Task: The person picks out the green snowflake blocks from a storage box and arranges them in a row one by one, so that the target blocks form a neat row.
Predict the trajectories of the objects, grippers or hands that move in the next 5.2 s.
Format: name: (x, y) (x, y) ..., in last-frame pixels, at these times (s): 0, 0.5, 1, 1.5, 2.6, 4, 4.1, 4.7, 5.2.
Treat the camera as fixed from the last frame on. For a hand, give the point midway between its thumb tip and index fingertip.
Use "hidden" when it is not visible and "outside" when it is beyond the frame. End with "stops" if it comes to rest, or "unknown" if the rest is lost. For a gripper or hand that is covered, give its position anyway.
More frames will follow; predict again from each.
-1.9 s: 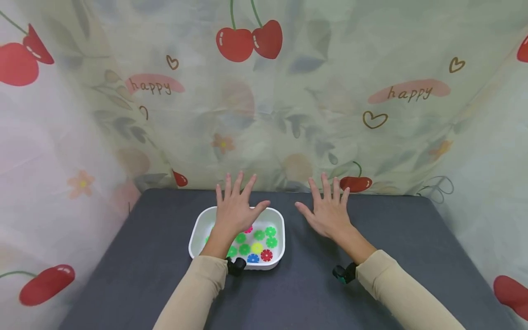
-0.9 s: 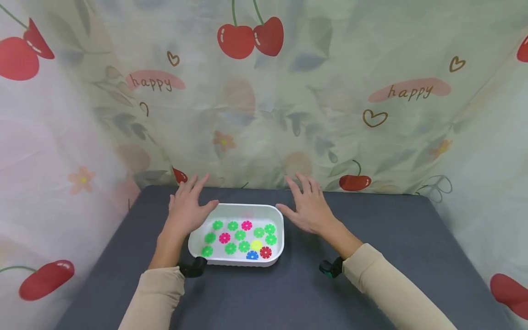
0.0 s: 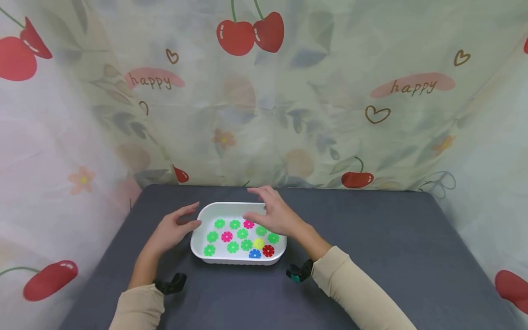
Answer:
green snowflake block: (210, 250) (210, 250) (210, 250) (210, 250) (210, 243) (272, 200) (277, 200) (307, 216) (311, 226)
left hand: (202, 210) (203, 221) stops
right hand: (248, 203) (225, 219) (214, 232) (208, 244) (213, 240) (271, 196) (277, 196) (306, 209) (309, 220)

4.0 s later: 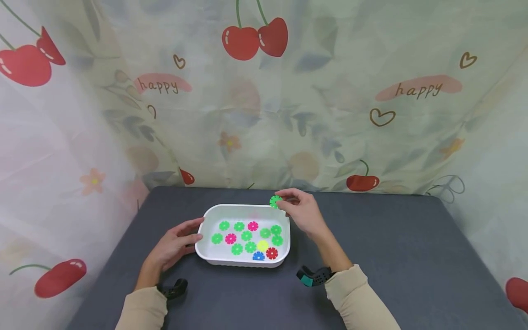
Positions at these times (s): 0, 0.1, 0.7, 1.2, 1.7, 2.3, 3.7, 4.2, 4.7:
green snowflake block: (276, 202) (281, 202) (311, 218) (315, 229) stops
right hand: (275, 198) (281, 198) (310, 212) (313, 222) (314, 207) (300, 197) (221, 221) (217, 230) (215, 231)

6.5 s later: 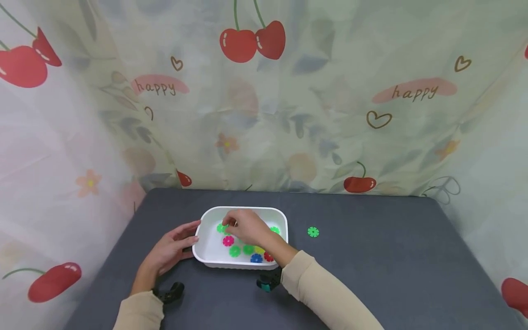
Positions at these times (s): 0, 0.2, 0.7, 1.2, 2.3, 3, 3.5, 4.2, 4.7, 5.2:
green snowflake block: (223, 228) (229, 227) (247, 220) (268, 215) (312, 220) (324, 230) (324, 231) hidden hidden hidden
right hand: (227, 226) (231, 224) (247, 217) (266, 211) (310, 214) (322, 224) (321, 225) (310, 204) (293, 200) (271, 201)

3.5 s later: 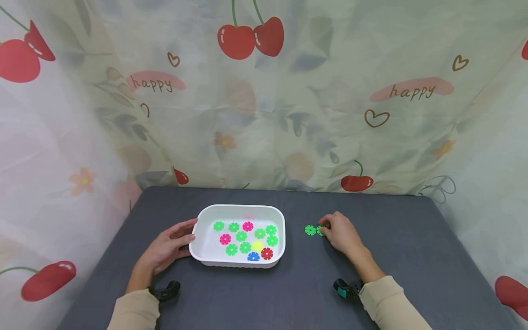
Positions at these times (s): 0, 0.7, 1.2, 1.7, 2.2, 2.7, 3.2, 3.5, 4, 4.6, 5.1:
right hand: (318, 224) (308, 202) (291, 198) (268, 199) (247, 205) (231, 209) (215, 219) (210, 221) (210, 222) (214, 226) (215, 230)

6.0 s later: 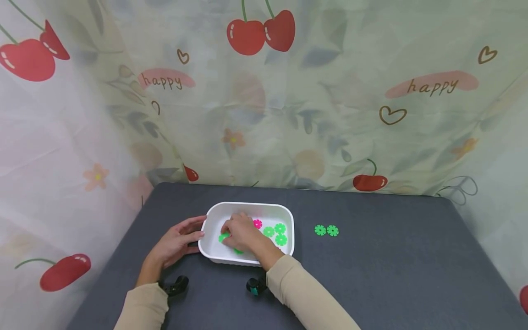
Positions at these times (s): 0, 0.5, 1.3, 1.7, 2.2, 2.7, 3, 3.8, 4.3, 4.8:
green snowflake block: (224, 237) (223, 238) (235, 217) (253, 214) (278, 211) (297, 212) (311, 213) (343, 226) (344, 232) (345, 233)
right hand: (224, 235) (225, 232) (236, 214) (254, 211) (278, 207) (296, 207) (311, 208) (341, 219) (342, 226) (344, 214)

